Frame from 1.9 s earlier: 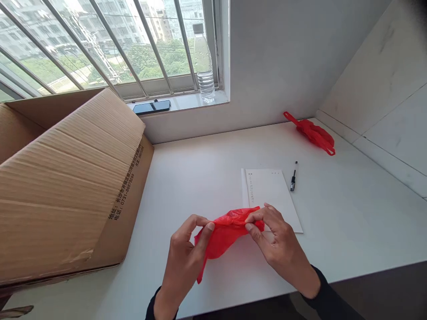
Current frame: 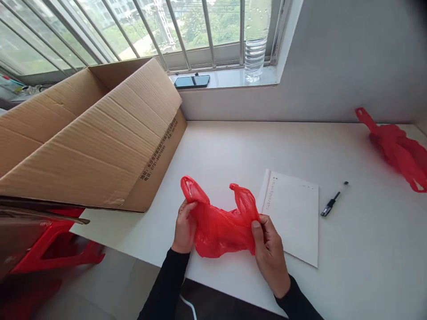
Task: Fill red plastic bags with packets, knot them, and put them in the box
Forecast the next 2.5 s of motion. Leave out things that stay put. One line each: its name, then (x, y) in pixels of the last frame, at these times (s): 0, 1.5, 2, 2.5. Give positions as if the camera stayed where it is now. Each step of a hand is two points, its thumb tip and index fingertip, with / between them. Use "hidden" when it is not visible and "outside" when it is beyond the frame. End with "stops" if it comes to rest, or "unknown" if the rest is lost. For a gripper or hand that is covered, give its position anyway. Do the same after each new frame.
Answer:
red plastic bag: (220, 228) (187, 257) (199, 249) (204, 240)
left hand: (197, 201)/(199, 203) (160, 265)/(167, 267) (173, 254)/(170, 261) unknown
right hand: (253, 223)/(248, 228) (212, 275)/(202, 258) unknown

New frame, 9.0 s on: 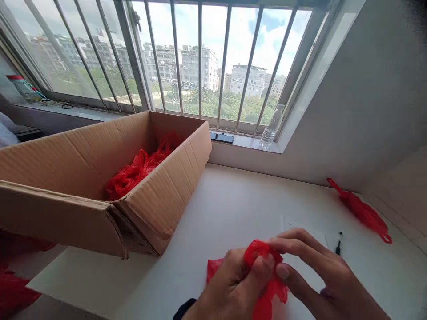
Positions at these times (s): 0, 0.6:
red plastic bag: (262, 277) (274, 282)
left hand: (274, 259)/(271, 291) (274, 235)/(287, 259)
right hand: (277, 273)/(264, 252) (296, 263)/(300, 268)

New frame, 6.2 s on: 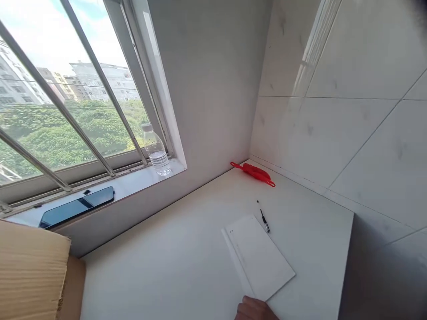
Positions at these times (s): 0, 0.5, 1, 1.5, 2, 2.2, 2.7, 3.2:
red plastic bag: (256, 172) (256, 172) (248, 250) outside outside outside outside outside

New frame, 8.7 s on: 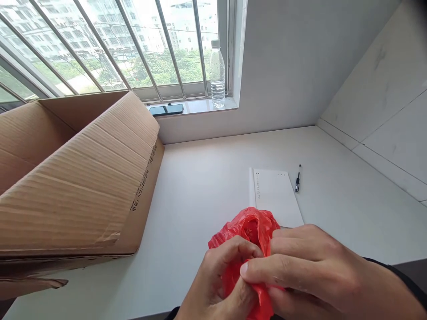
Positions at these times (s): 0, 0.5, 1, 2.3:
red plastic bag: (248, 238) (249, 241) (251, 245) (233, 246)
left hand: (264, 281)/(261, 271) (220, 243)/(237, 266) unknown
right hand: (267, 285)/(251, 290) (284, 256)/(268, 230) (238, 268)/(214, 219) (226, 220)/(224, 229)

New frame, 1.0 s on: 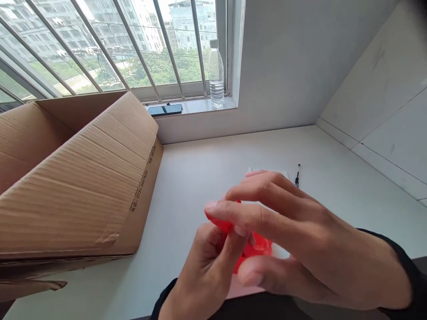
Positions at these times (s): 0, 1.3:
red plastic bag: (248, 246) (232, 246)
right hand: (235, 270)/(212, 221) (225, 220)/(222, 230)

